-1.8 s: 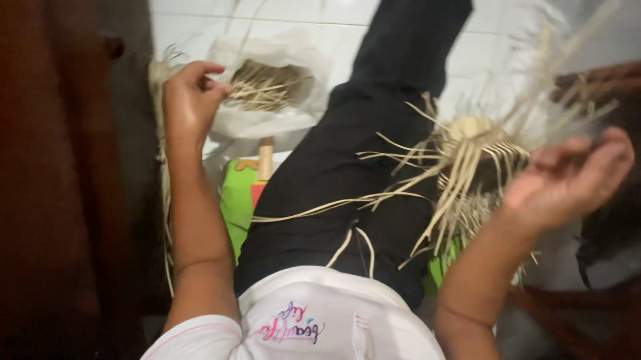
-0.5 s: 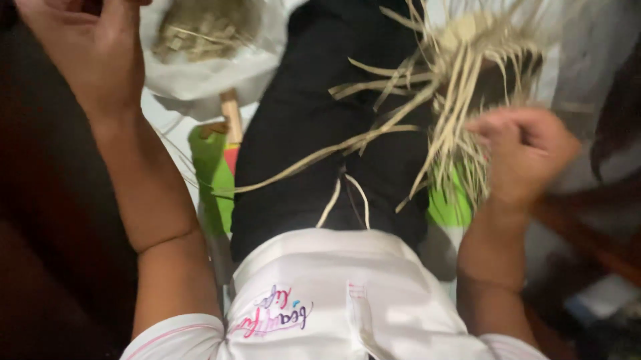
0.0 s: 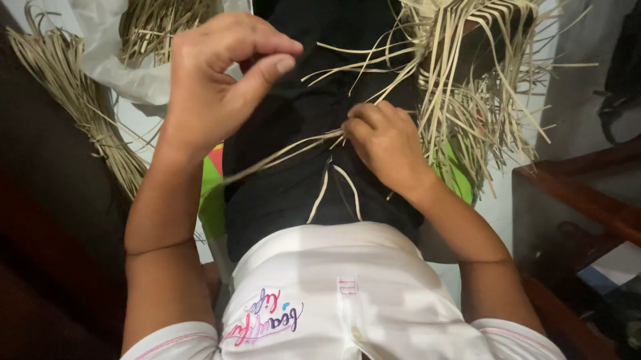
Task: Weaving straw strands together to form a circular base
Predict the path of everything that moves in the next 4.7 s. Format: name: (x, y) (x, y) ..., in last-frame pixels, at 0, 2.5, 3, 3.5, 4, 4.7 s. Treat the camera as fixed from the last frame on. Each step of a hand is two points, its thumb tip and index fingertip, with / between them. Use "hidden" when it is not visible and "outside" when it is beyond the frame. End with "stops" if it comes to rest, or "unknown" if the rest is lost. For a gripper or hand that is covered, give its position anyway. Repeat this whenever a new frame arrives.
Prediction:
loose straw strand: (285, 153) (280, 116) stops
loose straw strand: (346, 132) (613, 77) (389, 75) (403, 49) (373, 11) (404, 66)
left hand: (293, 51)/(296, 48) (271, 65)/(269, 66) (371, 86)/(361, 94) (341, 73)/(344, 84) (289, 0)/(291, 16) (374, 55)/(385, 48)
right hand: (346, 133)/(346, 128) outside (431, 80)/(421, 71) (493, 8)/(481, 13) (477, 34)/(475, 45) (440, 70)/(435, 70)

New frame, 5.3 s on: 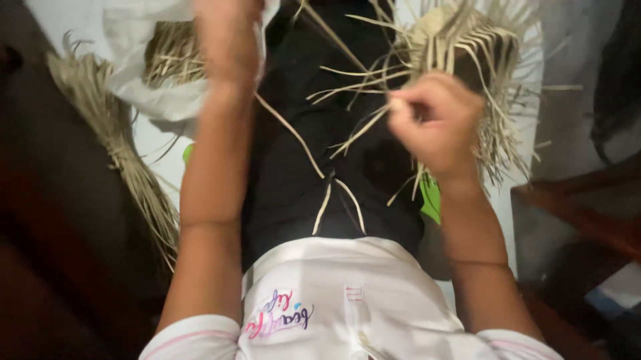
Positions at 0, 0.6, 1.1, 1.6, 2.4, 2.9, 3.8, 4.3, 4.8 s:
loose straw strand: (346, 50) (310, 61) (311, 64) (335, 39) (478, 31) (476, 27) (436, 29) (403, 22) (407, 26)
left hand: (285, 16)/(289, 27) (159, 57)/(159, 53) (226, 32)/(229, 27) (221, 83)/(247, 64) (282, 183)/(286, 178) (461, 20)/outside (407, 17)/(397, 14) (347, 12)/(337, 10) unknown
right hand: (391, 98)/(392, 98) (371, 91)/(369, 93) (376, 95)/(372, 97) (399, 81)/(396, 78) (545, 49)/(542, 39) (499, 58)/(493, 53) (457, 32)/(476, 36) (455, 35)/(470, 36) (464, 35)/(479, 39)

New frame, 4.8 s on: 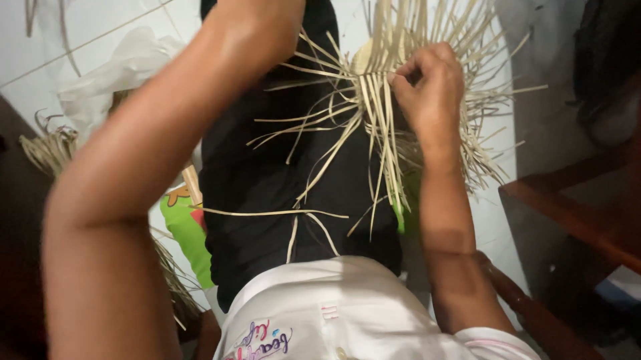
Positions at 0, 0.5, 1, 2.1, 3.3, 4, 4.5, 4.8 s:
loose straw strand: (335, 74) hidden hidden hidden hidden (358, 77) (322, 66) (320, 64)
right hand: (394, 74)/(407, 79) (401, 77)/(409, 78) (467, 67)/(463, 74) (490, 49)/(487, 49) (355, 81)/(364, 65) (414, 77)/(412, 79) (382, 74)/(386, 80) (378, 74)/(384, 80)

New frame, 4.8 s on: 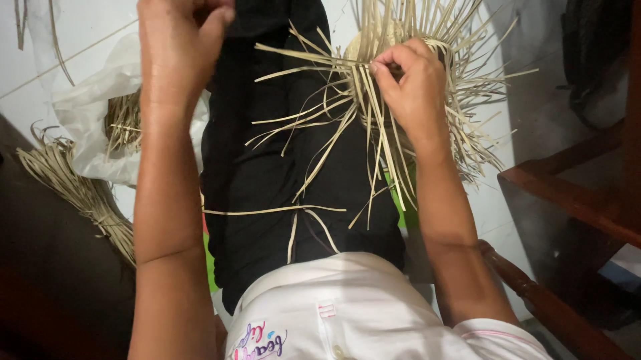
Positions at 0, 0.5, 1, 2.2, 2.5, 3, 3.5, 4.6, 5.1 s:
partly woven straw basket: (381, 65) (377, 65) (388, 60) (388, 66) (389, 65) (395, 66) (392, 63) (393, 60) (403, 59)
left hand: (232, 17)/(237, 14) (348, 62)/(345, 63) (344, 62)/(349, 66) (347, 63)/(351, 63) (347, 63)/(353, 67) (352, 62)/(354, 69) (356, 57)/(353, 69) (359, 60)/(360, 67) (364, 55)/(365, 55)
right hand: (373, 64)/(380, 69) (380, 60)/(384, 63) (377, 66)/(395, 59) (367, 47)/(371, 40) (366, 64)/(365, 63) (362, 55)/(371, 59) (357, 74)/(357, 74) (376, 23)/(385, 20) (379, 76)/(380, 84)

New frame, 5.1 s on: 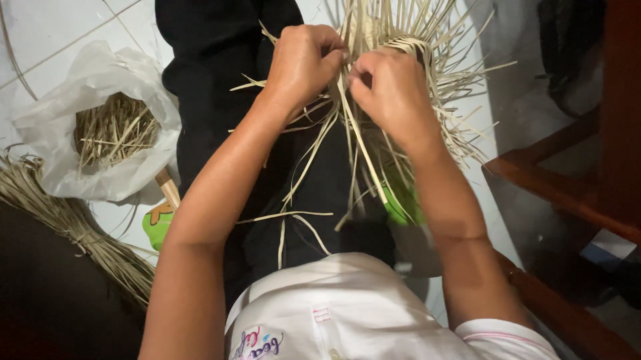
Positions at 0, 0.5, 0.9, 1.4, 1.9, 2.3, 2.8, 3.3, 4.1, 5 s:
partly woven straw basket: (381, 58) (381, 61) (382, 63) (382, 67) (377, 67) (374, 82) (374, 82) (374, 82) (386, 65) (412, 43)
loose straw strand: hidden (362, 92) (387, 134) (388, 155) (355, 185) (319, 218) (256, 226) (259, 265) (268, 234) (268, 234)
left hand: (340, 56)/(342, 56) (343, 66)/(328, 67) (341, 59)/(325, 64) (340, 62)/(324, 55) (328, 59)/(317, 64) (302, 40)/(293, 29) unknown
right hand: (356, 77)/(358, 85) (374, 104)/(368, 93) (414, 172)/(410, 175) (415, 194)/(405, 197) (507, 150)/(522, 170) (312, 288)/(316, 277) (324, 272)/(326, 266) (344, 256)/(329, 251) (408, 86)/(430, 60) (436, 68)/(451, 47)

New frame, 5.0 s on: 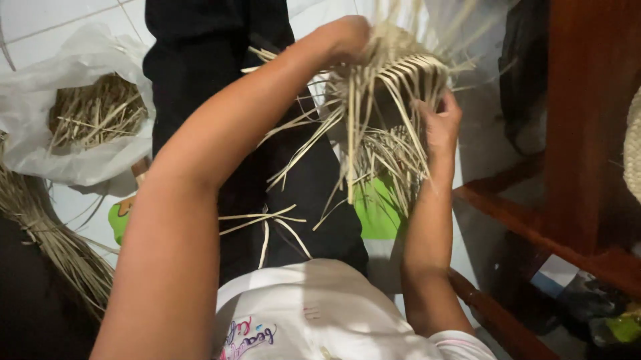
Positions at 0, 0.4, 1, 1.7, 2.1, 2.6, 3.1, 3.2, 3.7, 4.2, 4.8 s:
partly woven straw basket: (396, 75) (387, 84) (379, 84) (372, 92) (376, 94) (378, 91) stops
left hand: (370, 56)/(358, 59) (350, 75)/(354, 67) (327, 36)/(319, 35) (331, 145)/(342, 149) (319, 128)/(335, 125) (296, 84)/(294, 70) (318, 131)/(319, 109) (319, 121)/(319, 100) (340, 100)/(333, 91) (333, 119)/(333, 112) (331, 92)/(324, 75)
right hand: (414, 100)/(428, 84) (405, 107)/(422, 85) (414, 99)/(464, 71) (346, 125)/(381, 97) (352, 128)/(383, 96) (341, 131)/(380, 99) (340, 131)/(379, 94) (338, 131)/(380, 93) (338, 129)/(377, 94) (338, 130)/(377, 94) (343, 132)/(379, 98)

